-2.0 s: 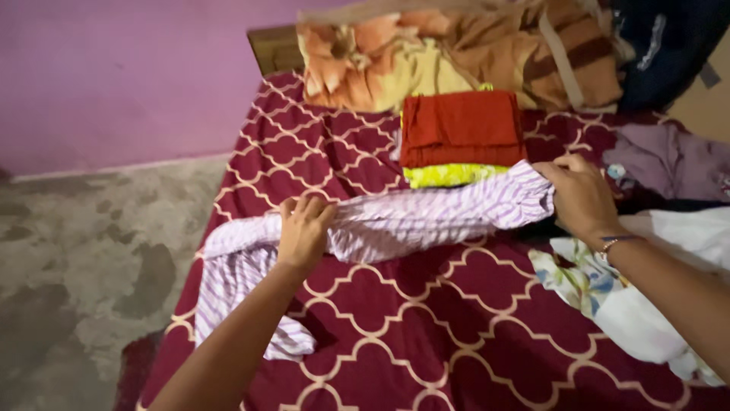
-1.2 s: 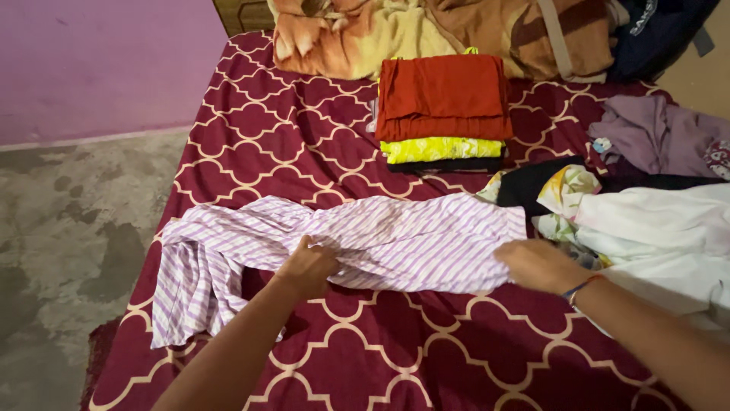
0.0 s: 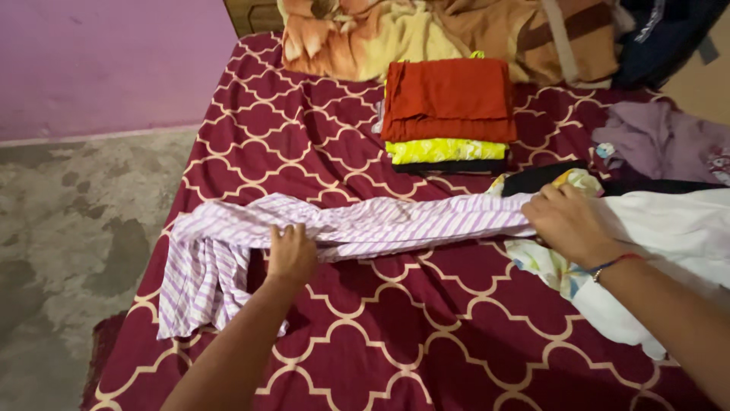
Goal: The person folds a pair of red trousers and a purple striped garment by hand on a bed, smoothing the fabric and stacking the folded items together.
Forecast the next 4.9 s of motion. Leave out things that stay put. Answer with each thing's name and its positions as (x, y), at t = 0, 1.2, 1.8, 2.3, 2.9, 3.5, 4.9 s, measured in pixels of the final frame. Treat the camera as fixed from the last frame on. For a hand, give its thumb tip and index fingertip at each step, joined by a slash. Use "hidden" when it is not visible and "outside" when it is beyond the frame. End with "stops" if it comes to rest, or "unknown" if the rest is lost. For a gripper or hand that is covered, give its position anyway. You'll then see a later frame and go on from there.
purple and white striped garment: (336, 228) (375, 244) (341, 233) (349, 224) (323, 226) (324, 263) (354, 276)
left hand: (311, 255)/(305, 250) (318, 266)/(315, 259) (217, 223)/(210, 217) (209, 180)/(215, 173) (105, 210)/(103, 207) (74, 281)/(75, 276) (338, 250)/(337, 239)
right hand: (536, 220)/(530, 216) (341, 262)/(339, 242) (340, 242)/(343, 231) (355, 230)/(355, 205) (353, 240)/(349, 230) (337, 322)/(327, 297) (365, 224)/(365, 217)

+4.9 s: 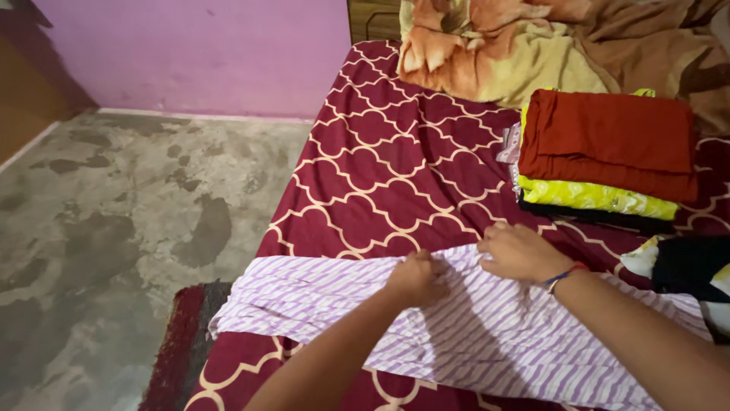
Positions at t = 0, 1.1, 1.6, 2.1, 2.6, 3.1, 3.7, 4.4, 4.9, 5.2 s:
purple and white striped garment: (462, 320) (459, 298) (464, 301) (458, 293) (455, 303) (460, 316) (461, 313) (451, 306) (452, 307) (437, 304)
left hand: (446, 286)/(443, 272) (434, 334)/(443, 323) (427, 268)/(424, 255) (425, 248)/(422, 236) (415, 239)/(418, 233) (437, 292)/(445, 281) (441, 313)/(423, 264) (509, 337)/(465, 280) (569, 375)/(529, 305) (628, 361)/(587, 333)
right hand: (485, 265)/(484, 255) (484, 312)/(468, 294) (452, 351)/(441, 340) (446, 357)/(446, 350) (435, 393)/(438, 384) (467, 306)/(462, 296) (592, 327)/(613, 298) (645, 323)/(661, 334) (681, 335)/(670, 332) (651, 299)/(642, 298)

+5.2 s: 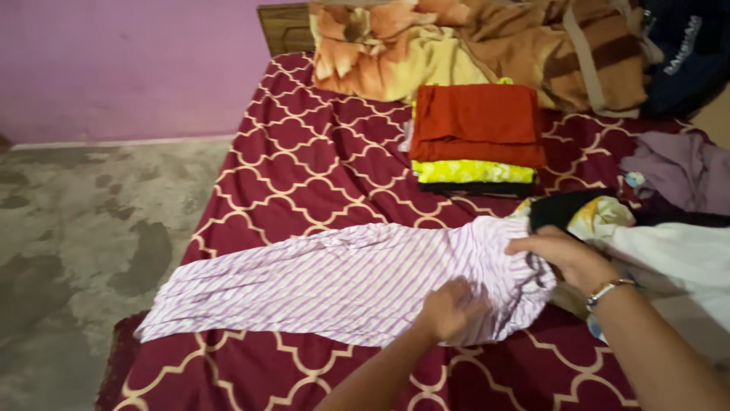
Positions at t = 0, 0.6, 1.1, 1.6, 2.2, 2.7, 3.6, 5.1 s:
purple and white striped garment: (348, 283) (305, 284) (310, 289) (306, 283) (403, 304) (408, 310) (357, 289) (318, 293)
left hand: (490, 301)/(471, 287) (344, 263)/(325, 251) (358, 267)/(349, 235) (378, 295)/(364, 256) (526, 310)/(492, 269) (404, 317)/(416, 278) (216, 290)/(205, 286) (207, 291)/(191, 295)
right hand: (508, 250)/(507, 251) (408, 262)/(417, 259) (414, 280)/(433, 294) (403, 272)/(413, 274) (552, 273)/(562, 277) (501, 282)/(503, 258) (262, 275)/(270, 266) (273, 189)/(270, 195)

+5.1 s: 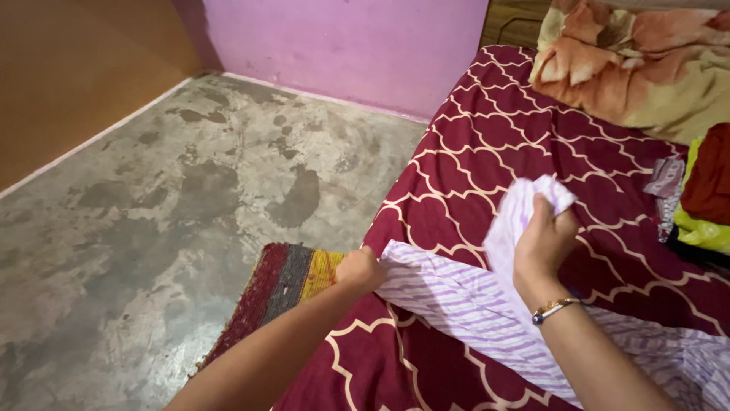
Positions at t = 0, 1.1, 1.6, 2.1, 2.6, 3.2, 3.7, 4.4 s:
purple and white striped garment: (536, 331) (531, 332) (523, 324) (525, 323) (548, 339) (586, 351) (599, 359) (614, 380)
left hand: (388, 266)/(368, 263) (382, 258)/(375, 261) (374, 297)/(368, 292) (383, 261)/(396, 254) (404, 259)/(386, 259) (386, 261)/(403, 244) (384, 274)/(398, 247) (530, 342)/(536, 332)
right hand: (541, 196)/(527, 199) (500, 210)/(496, 237) (499, 209)/(491, 221) (483, 212)/(476, 216) (438, 279)/(438, 269) (584, 310)/(582, 315) (581, 307)/(578, 300) (540, 341)/(534, 324)

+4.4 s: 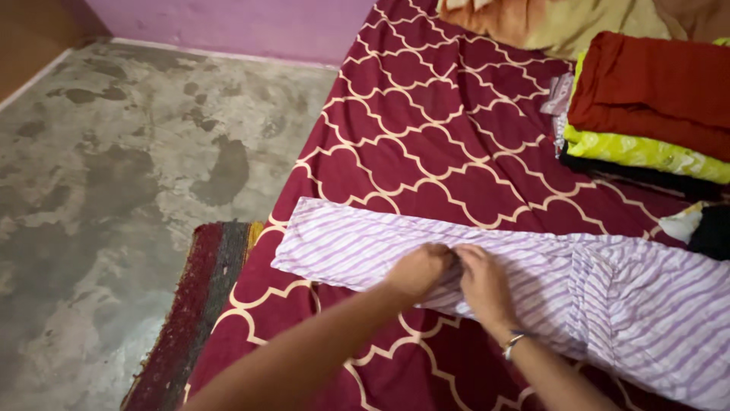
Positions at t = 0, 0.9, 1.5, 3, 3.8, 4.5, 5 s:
purple and white striped garment: (519, 285) (486, 279) (508, 277) (564, 289) (516, 273) (490, 270) (487, 269)
left hand: (448, 269)/(454, 258) (339, 239)/(339, 212) (314, 226)/(287, 211) (584, 302)/(558, 256) (484, 241)/(486, 251) (413, 245)/(405, 248) (438, 250)/(410, 241)
right hand: (457, 266)/(452, 251) (365, 227)/(399, 207) (476, 245)/(493, 231) (703, 313)/outside (556, 216)/(565, 180) (571, 263)/(574, 245) (579, 274)/(582, 253)

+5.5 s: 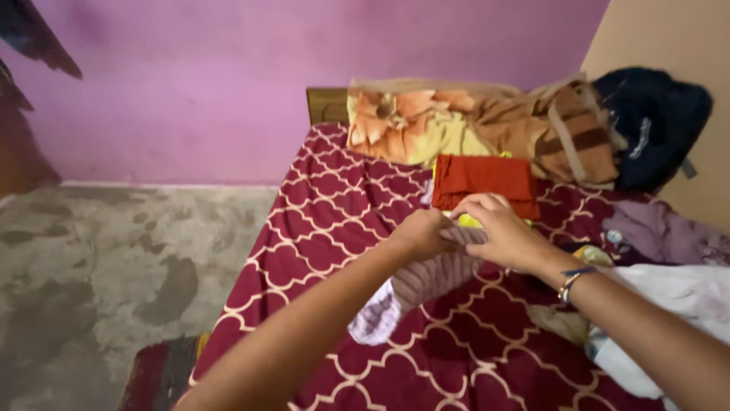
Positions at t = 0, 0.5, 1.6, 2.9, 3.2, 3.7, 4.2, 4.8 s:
purple and white striped garment: (416, 280) (533, 341) (532, 109) (491, 168) stops
left hand: (455, 248)/(447, 234) (489, 210)/(507, 186) (473, 114)/(479, 115) (477, 183)/(471, 172) (476, 184)/(470, 173) (463, 188)/(460, 166) (372, 197)/(372, 178) (329, 184)/(322, 157)
right hand: (469, 251)/(457, 216) (518, 229)/(532, 217) (556, 126)/(547, 111) (486, 181)/(495, 168) (487, 184)/(495, 169) (496, 180)/(504, 161) (537, 183)/(540, 135) (622, 165)/(615, 84)

